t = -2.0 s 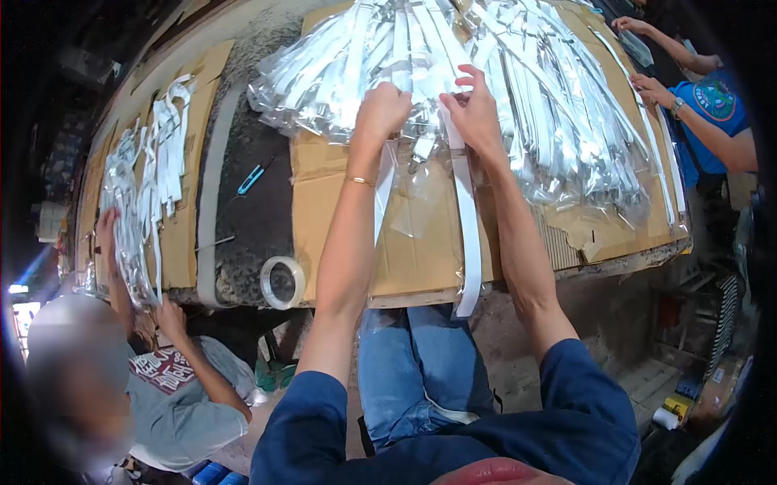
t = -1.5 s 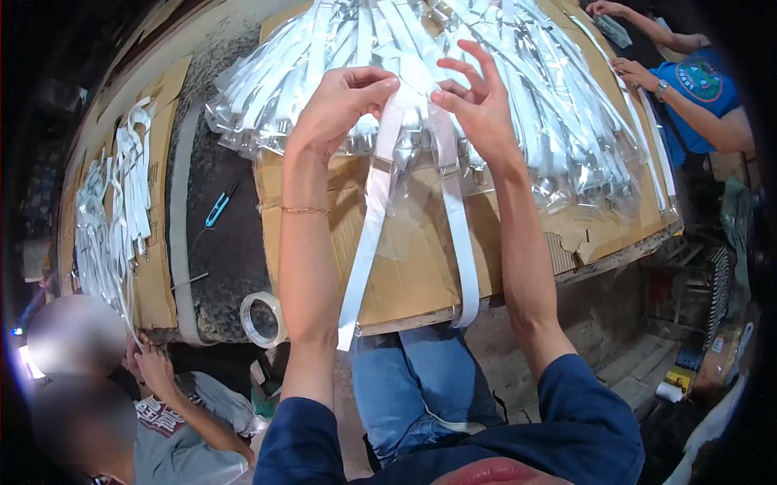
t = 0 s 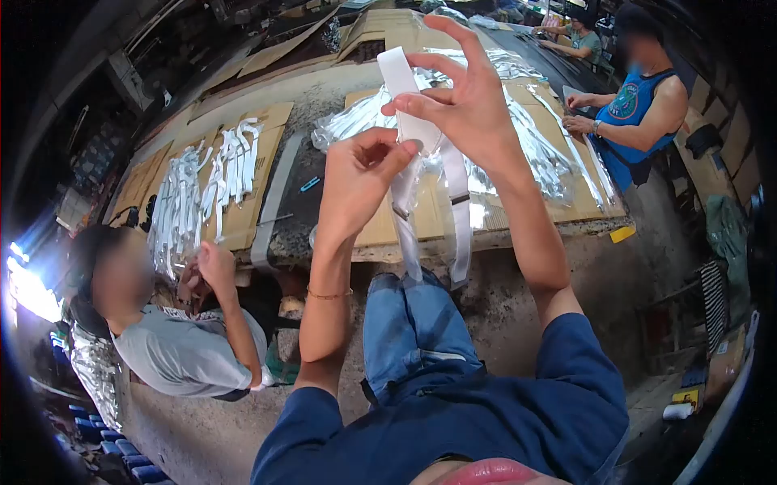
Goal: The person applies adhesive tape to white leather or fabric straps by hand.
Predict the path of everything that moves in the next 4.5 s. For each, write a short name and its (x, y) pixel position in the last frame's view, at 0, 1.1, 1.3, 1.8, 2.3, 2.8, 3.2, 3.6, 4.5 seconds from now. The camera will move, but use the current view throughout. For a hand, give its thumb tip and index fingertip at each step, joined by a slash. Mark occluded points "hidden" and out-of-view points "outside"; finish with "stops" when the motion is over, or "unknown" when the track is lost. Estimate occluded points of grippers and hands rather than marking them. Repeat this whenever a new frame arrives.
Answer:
white Y-shaped suspender strap in clear plastic: (406, 182) (414, 194) (414, 195) (410, 196) (408, 203) (403, 208) (411, 215) (402, 219) (401, 215)
left hand: (413, 144)/(412, 146) (420, 158)/(414, 160) (420, 161)/(414, 165) (411, 169)/(400, 154) (407, 179)/(404, 182) (405, 181)/(399, 154) (408, 188)/(422, 172) (398, 191)/(412, 184) (392, 196)/(419, 176)
right hand: (400, 98)/(424, 24) (444, 150)/(463, 108) (440, 153)/(458, 113) (433, 157)/(447, 120) (430, 163)/(446, 125) (426, 173)/(435, 132) (418, 184)/(436, 118) (415, 189)/(432, 116) (411, 195)/(433, 125)

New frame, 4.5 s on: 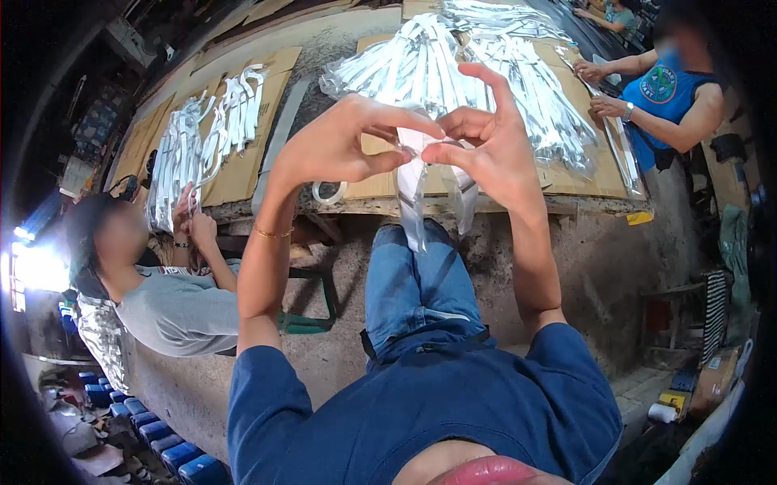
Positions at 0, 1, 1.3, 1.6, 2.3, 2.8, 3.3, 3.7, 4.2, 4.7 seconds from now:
white Y-shaped suspender strap in clear plastic: (410, 179) (412, 147) (415, 142) (422, 143) (397, 152) (398, 161) (397, 165) (407, 174) (403, 172) (400, 173)
left hand: (401, 154)/(435, 134) (405, 166)/(391, 133) (400, 141)/(410, 118) (404, 134)/(402, 116) (398, 125)/(397, 124) (405, 127)/(397, 107) (406, 132)/(396, 107) (407, 145)/(415, 129) (395, 139)/(399, 129) (391, 134)/(392, 125)
right hand: (424, 155)/(456, 75) (429, 131)/(470, 64) (425, 132)/(468, 64) (425, 129)/(465, 63) (415, 134)/(449, 69) (417, 146)/(437, 73) (422, 124)/(440, 73) (418, 129)/(443, 66) (455, 106)/(448, 95) (411, 140)/(407, 135)

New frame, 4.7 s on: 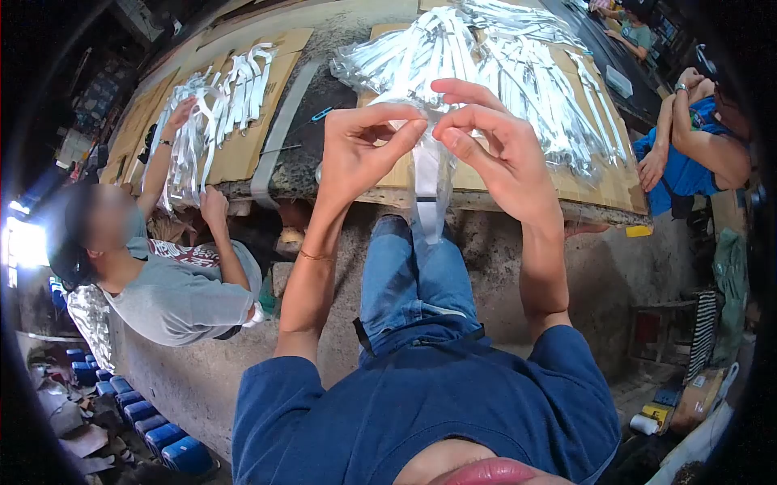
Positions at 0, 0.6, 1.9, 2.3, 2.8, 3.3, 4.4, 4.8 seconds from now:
white Y-shaped suspender strap in clear plastic: (426, 167) (426, 169) (424, 125) (422, 98) (392, 161) stops
roll of clear adhesive tape: (328, 170) (328, 170) (328, 170) (328, 170) (331, 164) (357, 197) (399, 226) (400, 227)
left hand: (418, 125)/(420, 116) (416, 128)/(418, 121) (417, 116)/(414, 113) (397, 196)/(400, 193) (353, 171)/(340, 166) (367, 202)/(360, 200) (401, 226)/(387, 230) (399, 225)/(388, 225)
right hand: (444, 135)/(437, 129) (433, 134)/(436, 123) (441, 88)/(440, 89) (450, 37)/(453, 38) (363, 130)/(355, 123) (388, 196)/(387, 198) (412, 227)/(411, 227) (410, 227)/(410, 230)

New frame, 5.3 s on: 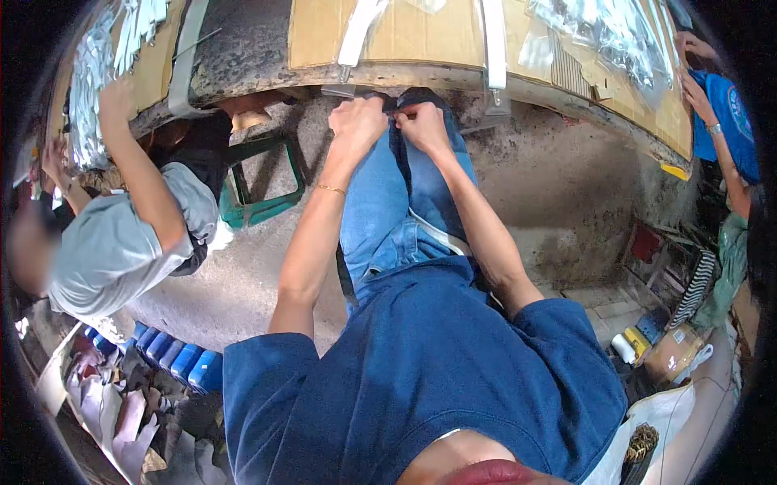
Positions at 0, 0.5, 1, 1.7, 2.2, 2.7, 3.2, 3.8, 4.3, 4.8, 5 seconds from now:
white Y-shaped suspender strap in clear plastic: (363, 18) (363, 18) (363, 18) (363, 18) (363, 18) outside hidden hidden hidden (705, 272) (617, 256)
roll of clear adhesive tape: (384, 114) (359, 113) (343, 132) (244, 19) (250, 27) (256, 36) (253, 44) (246, 60) stops
left hand: (381, 116)/(373, 110) (369, 117)/(372, 114) (364, 128)/(359, 114) (302, 7)/(290, 7) (298, 25)/(281, 11) (299, 39)/(283, 22) outside unknown
right hand: (397, 115)/(400, 115) (407, 112)/(408, 114) (375, 115)/(377, 81) (329, 3)/outside unknown

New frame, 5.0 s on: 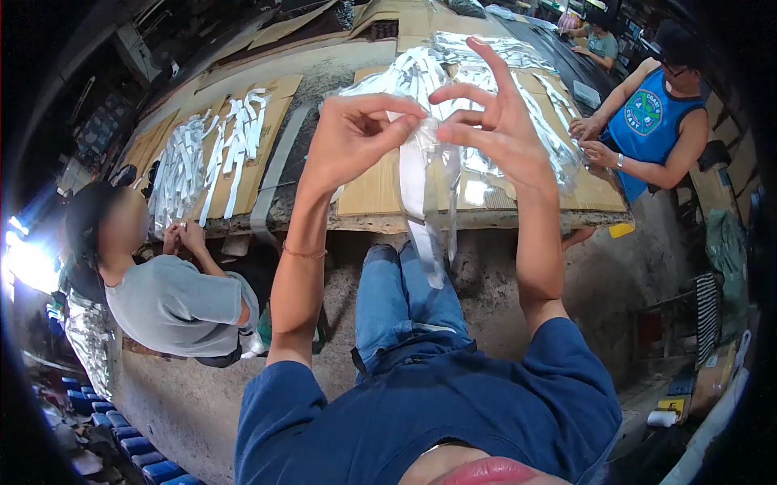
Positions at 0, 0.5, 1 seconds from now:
white Y-shaped suspender strap in clear plastic: (413, 172) (402, 179) (392, 176)
left hand: (407, 121)/(417, 115) (393, 143)/(420, 124) (384, 134)/(397, 127)
right hand: (441, 131)/(467, 43) (424, 144)/(455, 45) (456, 105)/(446, 91)

